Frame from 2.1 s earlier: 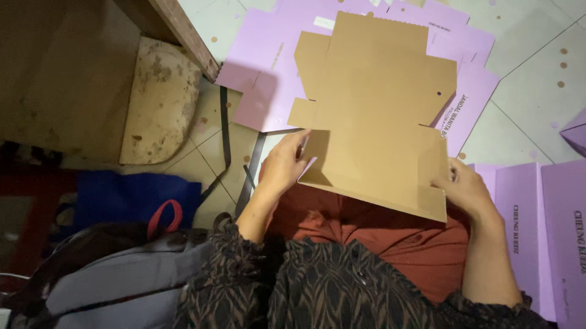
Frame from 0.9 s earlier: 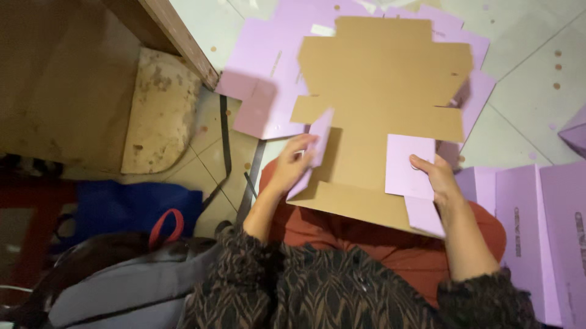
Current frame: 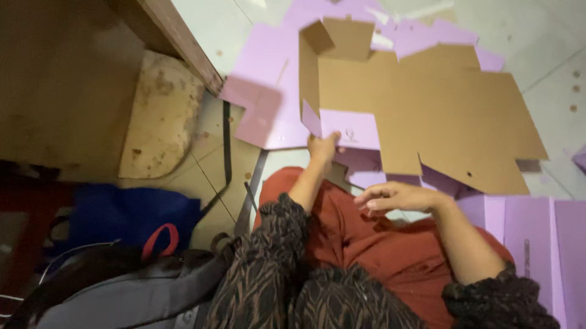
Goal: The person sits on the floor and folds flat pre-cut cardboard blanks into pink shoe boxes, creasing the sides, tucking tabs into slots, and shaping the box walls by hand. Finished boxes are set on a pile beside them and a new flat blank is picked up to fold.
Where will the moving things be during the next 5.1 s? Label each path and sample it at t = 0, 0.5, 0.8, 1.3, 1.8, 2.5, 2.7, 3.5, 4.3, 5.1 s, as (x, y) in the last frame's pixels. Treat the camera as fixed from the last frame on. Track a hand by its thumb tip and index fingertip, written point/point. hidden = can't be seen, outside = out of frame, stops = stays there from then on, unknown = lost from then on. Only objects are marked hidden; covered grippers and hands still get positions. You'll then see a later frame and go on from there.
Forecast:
pink and brown cardboard shoe box blank: (412, 110) (409, 109) (416, 106) (410, 101) (398, 93) (408, 72) (423, 55) (389, 90) (380, 105) (372, 114)
left hand: (339, 131)/(334, 127) (329, 131)/(320, 125) (331, 132)/(323, 124) (333, 133)/(318, 132) (318, 122)/(312, 119) (351, 122)/(356, 121) (356, 122)/(362, 120) (357, 125)/(349, 118) (312, 105)/(319, 113) (346, 138)/(316, 116)
right hand: (370, 201)/(362, 198) (391, 169)/(383, 150) (388, 145)/(393, 140) (379, 146)/(391, 131) (422, 184)/(435, 134) (404, 133)/(409, 138) (438, 111)/(441, 123) (362, 144)/(362, 129) (477, 135)/(483, 130) (403, 171)/(399, 161)

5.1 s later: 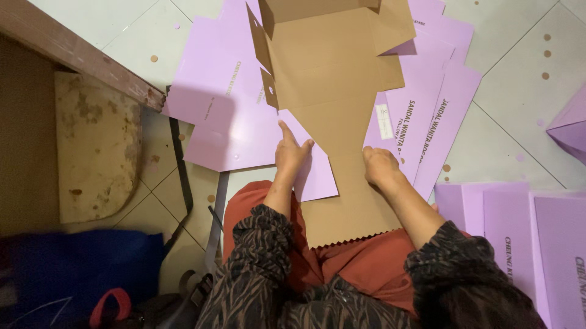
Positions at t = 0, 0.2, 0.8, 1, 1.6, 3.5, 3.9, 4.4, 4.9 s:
pink and brown cardboard shoe box blank: (337, 111) (338, 112) (348, 110) (348, 110) (349, 108) (352, 122) (360, 139) (351, 142) (355, 123)
right hand: (377, 169)/(372, 159) (372, 153)/(379, 147) (393, 84)/(410, 78) (388, 86)/(409, 78) (399, 77)/(408, 69) (384, 222)/(364, 191) (407, 225)/(379, 203) (457, 256)/(437, 197) (442, 156)/(448, 158)

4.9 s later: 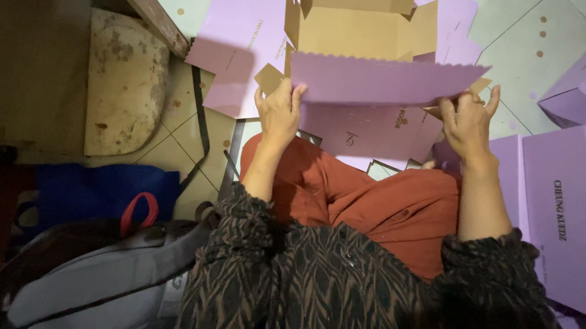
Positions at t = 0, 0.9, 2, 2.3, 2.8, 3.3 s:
pink and brown cardboard shoe box blank: (371, 59) (372, 38) (367, 79) (364, 80) (351, 85) (352, 91)
left hand: (301, 85)/(295, 91) (304, 63)/(291, 67) (295, 133)/(304, 124) (288, 107)/(288, 107) (329, 121)/(325, 111) (329, 117)/(322, 109)
right hand: (445, 97)/(450, 104) (436, 63)/(446, 76) (468, 116)/(471, 122) (466, 122)/(462, 118) (446, 117)/(440, 124) (456, 121)/(484, 103)

